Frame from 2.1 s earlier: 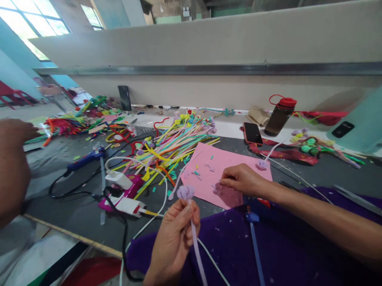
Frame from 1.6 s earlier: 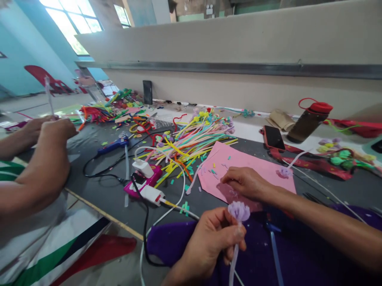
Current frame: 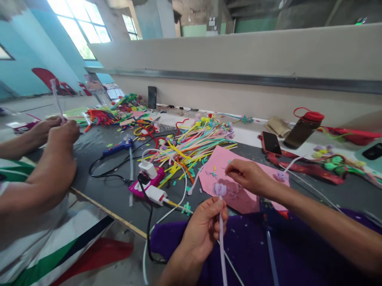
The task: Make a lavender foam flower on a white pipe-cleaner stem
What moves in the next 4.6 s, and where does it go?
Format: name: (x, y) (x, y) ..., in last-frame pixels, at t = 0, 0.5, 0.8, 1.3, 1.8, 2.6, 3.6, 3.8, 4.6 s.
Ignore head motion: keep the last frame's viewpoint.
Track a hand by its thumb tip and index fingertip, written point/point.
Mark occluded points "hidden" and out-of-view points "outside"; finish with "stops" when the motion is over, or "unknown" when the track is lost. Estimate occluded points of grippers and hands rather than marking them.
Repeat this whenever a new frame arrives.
lavender flower on pipe-cleaner stem: (220, 191) (264, 179) (273, 175) (260, 169) (266, 176) (259, 168) (250, 167) (252, 168) (255, 170)
blue hot glue gun with red trigger: (267, 211) (267, 211) (267, 211) (267, 211) (267, 211) (267, 211) (324, 193) (314, 196) (308, 196)
left hand: (223, 202)/(222, 210) (270, 190)/(270, 195) (281, 185)/(279, 190) (265, 178)/(265, 185) (273, 186)/(271, 194) (268, 180)/(265, 189) (260, 176)/(258, 184) (262, 177)/(259, 184) (265, 179)/(262, 188)
right hand: (230, 173)/(226, 175) (285, 194)/(278, 188) (292, 187)/(284, 183) (282, 172)/(272, 178) (280, 184)/(279, 190) (280, 184)/(282, 195) (339, 216)/(304, 203) (330, 220)/(306, 215) (322, 218)/(322, 226)

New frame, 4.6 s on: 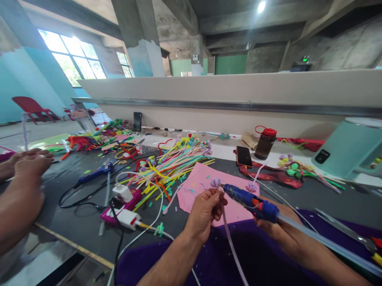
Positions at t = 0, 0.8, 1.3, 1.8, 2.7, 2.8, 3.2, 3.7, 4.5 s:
lavender flower on pipe-cleaner stem: (216, 184) (214, 184) (215, 184) (212, 181) (237, 199) (237, 200) (237, 200) (251, 215) (256, 227)
blue hot glue gun with red trigger: (252, 203) (250, 204) (251, 205) (262, 198) (243, 220) stops
left hand: (223, 192)/(223, 200) (221, 190)/(221, 198) (221, 191)/(222, 199) (219, 188)/(219, 197) (241, 211)/(240, 224) (242, 211)/(239, 225) (241, 212)/(239, 225) (247, 221)/(247, 231) (251, 234)/(250, 242)
right hand: (259, 220)/(263, 227) (257, 222)/(261, 225) (257, 221)/(260, 224) (264, 215)/(261, 204) (252, 215)/(246, 213) (252, 216)/(248, 216) (250, 215)/(248, 218) (263, 213)/(262, 216) (259, 220)/(258, 224)

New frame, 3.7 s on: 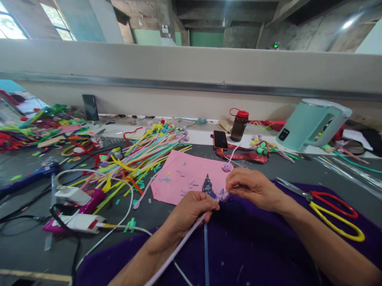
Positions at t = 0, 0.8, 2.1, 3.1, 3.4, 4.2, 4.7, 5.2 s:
lavender flower on pipe-cleaner stem: (222, 195) (226, 206) (222, 197) (205, 182) (206, 181) (202, 188) (201, 189) (206, 180)
left hand: (218, 202)/(219, 210) (222, 213)/(221, 220) (220, 203)/(220, 211) (210, 193)/(207, 197) (210, 191)/(211, 194) (207, 198)/(201, 170) (209, 198)/(203, 172) (209, 196)/(206, 176)
right hand: (232, 192)/(232, 195) (228, 199)/(228, 203) (233, 189)/(224, 187) (207, 211)/(210, 219) (205, 201)/(205, 207) (211, 204)/(211, 211) (211, 205)/(210, 211) (212, 197)/(214, 206)

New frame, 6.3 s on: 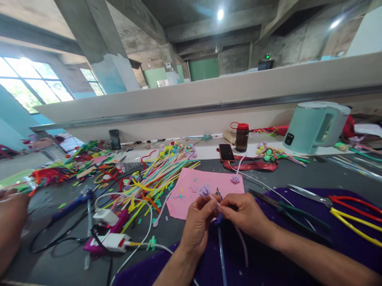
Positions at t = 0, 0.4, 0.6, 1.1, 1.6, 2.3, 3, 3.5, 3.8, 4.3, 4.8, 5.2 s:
lavender flower on pipe-cleaner stem: (205, 192) (206, 190) (205, 188) (205, 189) (199, 186) (162, 187) (171, 186) (179, 187) stops
blue hot glue gun with red trigger: (219, 211) (219, 211) (219, 211) (219, 211) (219, 211) (219, 211) (219, 211) (221, 212) (222, 211) (223, 211) (222, 211) (230, 196)
left hand: (216, 202)/(217, 198) (214, 200)/(214, 201) (212, 198)/(213, 200) (213, 198)/(212, 201) (207, 195)/(209, 199) (167, 196)/(167, 196) (171, 196)/(174, 199) (178, 196)/(181, 198) stops
right hand: (219, 208)/(219, 216) (217, 209)/(219, 220) (218, 211)/(220, 221) (219, 211)/(219, 221) (219, 208)/(222, 220) (222, 213)/(227, 223) (232, 221)/(238, 233) (240, 228)/(243, 238) (241, 221)/(241, 225) (236, 222)/(228, 209) (236, 222)/(226, 209) (238, 209)/(232, 192)

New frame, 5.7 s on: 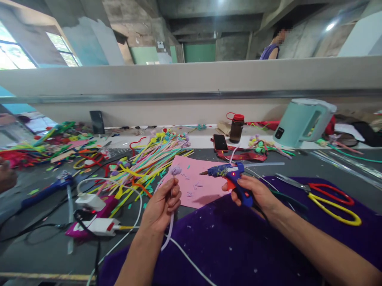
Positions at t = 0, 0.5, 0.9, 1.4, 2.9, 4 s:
lavender flower on pipe-cleaner stem: (175, 171) (175, 170) (185, 174) (195, 175) (195, 191) (208, 204)
blue hot glue gun with red trigger: (230, 174) (230, 175) (223, 185) (222, 189) (223, 192) (221, 186)
left hand: (175, 182)/(176, 183) (176, 181)/(178, 182) (182, 185)/(185, 187) (196, 189)/(195, 193) (197, 206)/(201, 207) (210, 222)/(213, 224)
right hand: (236, 181)/(228, 183) (237, 179)/(227, 179) (231, 202)/(224, 194) (231, 200)/(224, 197) (233, 196)/(228, 193) (236, 200)/(227, 189)

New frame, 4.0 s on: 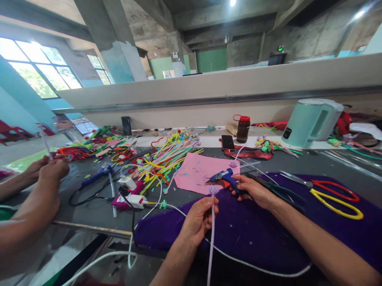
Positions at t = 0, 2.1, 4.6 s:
lavender flower on pipe-cleaner stem: (214, 191) (219, 203) (219, 203)
scissors with red and yellow handles: (310, 185) hidden (271, 185)
left hand: (214, 200)/(216, 202) (171, 160)/(174, 158) (170, 156)/(166, 154)

